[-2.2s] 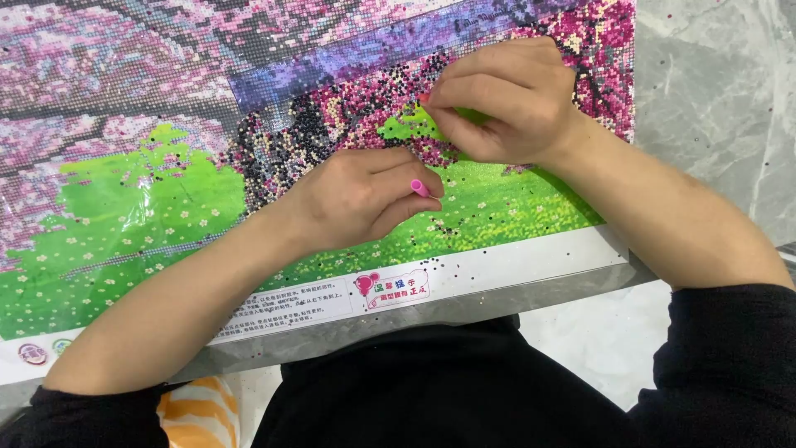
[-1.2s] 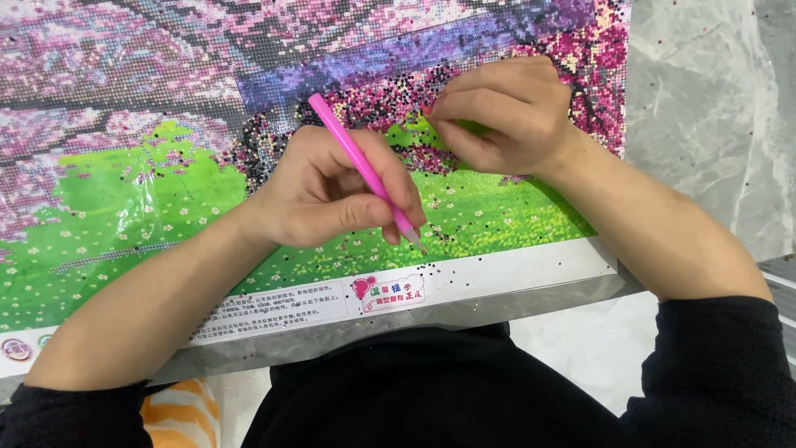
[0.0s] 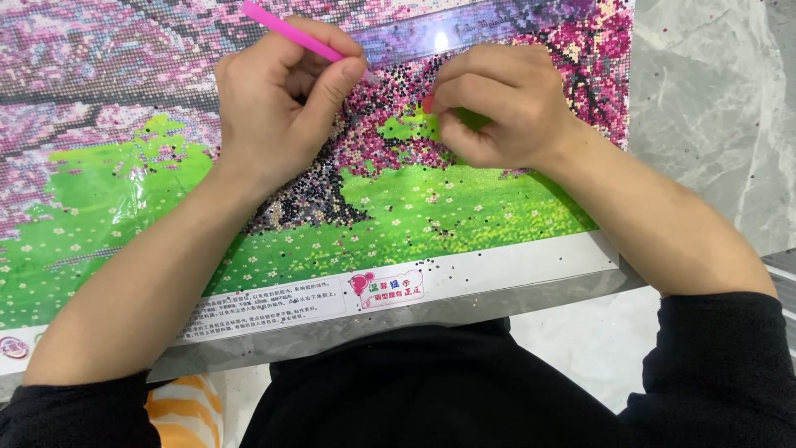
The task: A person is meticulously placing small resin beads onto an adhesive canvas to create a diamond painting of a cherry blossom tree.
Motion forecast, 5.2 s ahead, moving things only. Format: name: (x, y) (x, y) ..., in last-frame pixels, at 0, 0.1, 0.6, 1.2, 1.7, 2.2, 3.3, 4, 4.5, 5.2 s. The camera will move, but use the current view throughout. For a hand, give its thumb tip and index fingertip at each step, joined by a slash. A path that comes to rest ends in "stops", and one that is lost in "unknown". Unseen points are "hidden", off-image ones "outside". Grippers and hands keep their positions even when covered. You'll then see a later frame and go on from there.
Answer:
pink diamond painting pen: (305, 40) (308, 39) (328, 55) (337, 60) (340, 63) (339, 64) (322, 55) (319, 56) (312, 54) (315, 73)
left hand: (359, 59)/(356, 57) (361, 58)/(358, 56) (374, 70)/(366, 76) (378, 72)/(370, 77) (378, 74)/(370, 72) (380, 74)/(369, 75) (369, 66)/(360, 72) (369, 65)/(360, 72) (364, 67)/(361, 68) (374, 90)/(367, 83)
right hand: (449, 95)/(436, 109) (448, 93)/(435, 107) (444, 86)/(434, 106) (439, 81)/(419, 103) (438, 76)/(396, 99) (428, 73)/(387, 87) (432, 72)/(392, 91) (425, 73)/(388, 86) stops

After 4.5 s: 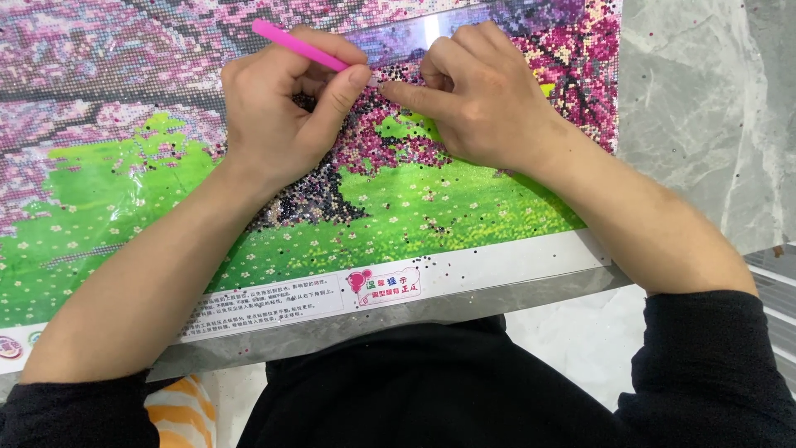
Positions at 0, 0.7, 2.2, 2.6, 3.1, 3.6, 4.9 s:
pink diamond painting pen: (312, 52) (315, 70) (327, 233) (316, 219) (297, 184) (331, 122) (446, 282)
left hand: (363, 65)/(360, 67) (372, 87)/(365, 80) (425, 226)/(414, 203) (413, 220)/(404, 196) (394, 204)/(388, 185) (393, 142)/(385, 139) (434, 230)/(425, 238)
right hand: (417, 75)/(378, 85) (417, 76)/(380, 84) (428, 92)/(428, 120) (446, 104)/(437, 123) (430, 107)/(422, 119) (413, 153)/(416, 144) (412, 78)/(438, 71)

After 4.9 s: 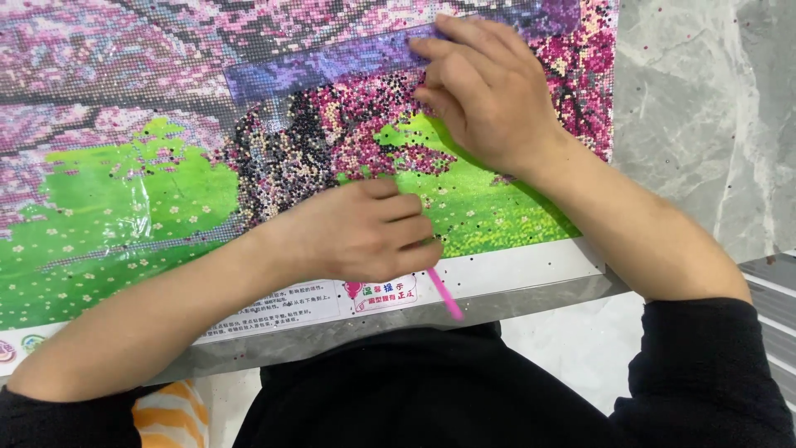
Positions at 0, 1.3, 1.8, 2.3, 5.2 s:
pink diamond painting pen: (442, 290) (451, 267) stops
translucent blue ruler: (398, 49) (368, 108) (369, 109) (368, 116) (333, 124)
left hand: (431, 239)/(421, 246) (354, 153)/(336, 153) (365, 153)/(335, 153) (361, 168)/(328, 147) unknown
right hand: (410, 89)/(436, 82) (391, 148)/(408, 145) (385, 143)/(399, 140) (387, 144)/(402, 144) (390, 140)/(398, 130)

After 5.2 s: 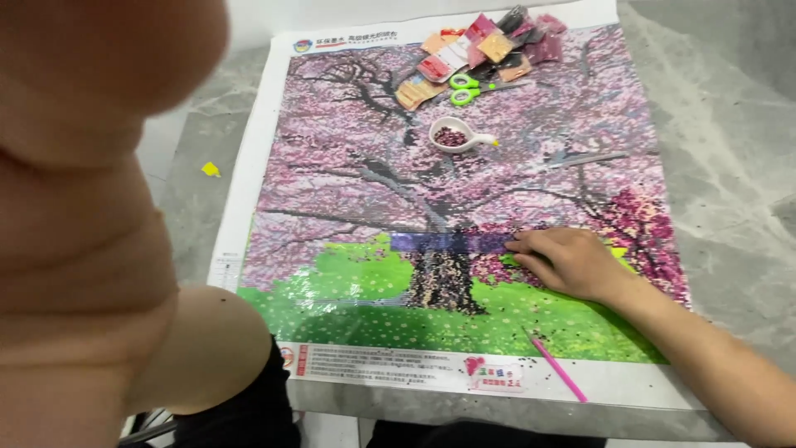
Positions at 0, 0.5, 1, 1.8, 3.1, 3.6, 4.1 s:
translucent blue ruler: (479, 244) (476, 242) (476, 243) (503, 237) stops

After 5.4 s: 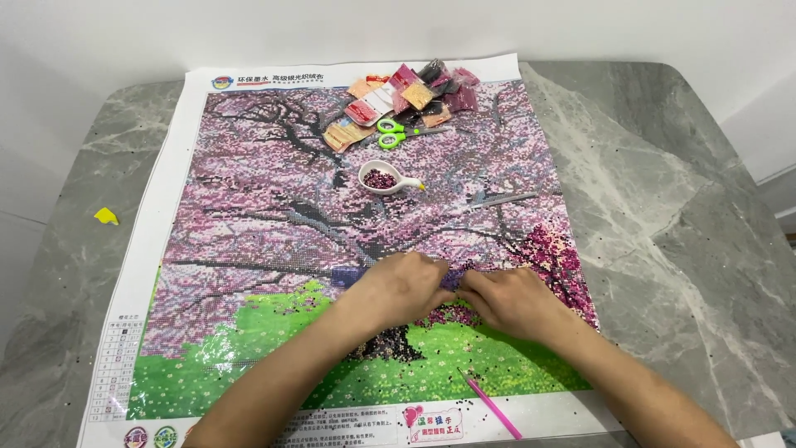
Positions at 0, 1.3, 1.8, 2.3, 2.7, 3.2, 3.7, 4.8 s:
translucent blue ruler: (448, 277) (421, 280) (424, 282) (433, 287) (438, 287) stops
left hand: (444, 301)/(424, 296) (423, 318)/(405, 305) (425, 318)/(408, 310) (437, 314)/(420, 302) (436, 317)/(416, 305) (447, 314)/(424, 306) (441, 322)/(418, 309) (441, 318)/(413, 312)
right hand: (468, 294)/(470, 295) (437, 310)/(432, 302) (441, 302)/(438, 298) (451, 307)/(458, 309) (466, 306)/(472, 304) (469, 305)/(472, 298) (479, 316)/(483, 305) (474, 317)/(472, 309)

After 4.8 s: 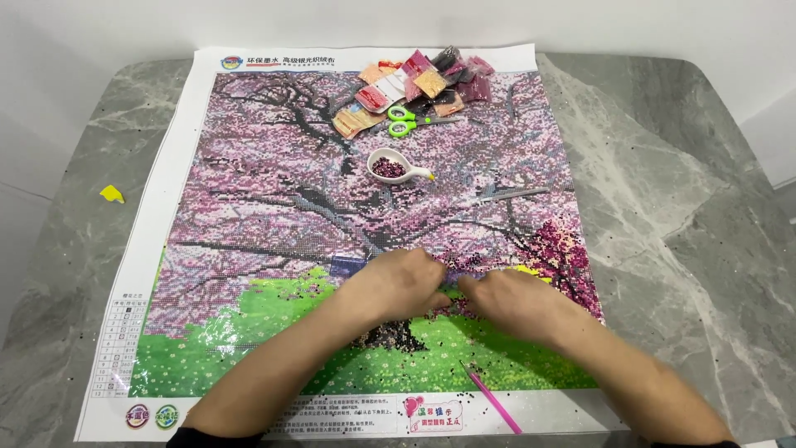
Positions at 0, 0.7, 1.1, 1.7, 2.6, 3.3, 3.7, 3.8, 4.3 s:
left hand: (445, 309)/(417, 301) (449, 316)/(423, 303) (451, 316)/(429, 295) (452, 316)/(434, 295) (459, 292)/(447, 283) (446, 281)/(432, 276) (442, 280)/(429, 273) (436, 287)/(424, 274) (415, 287)/(428, 270)
right hand: (478, 310)/(476, 301) (480, 292)/(483, 287) (480, 288)/(486, 284) (487, 308)/(489, 303) stops

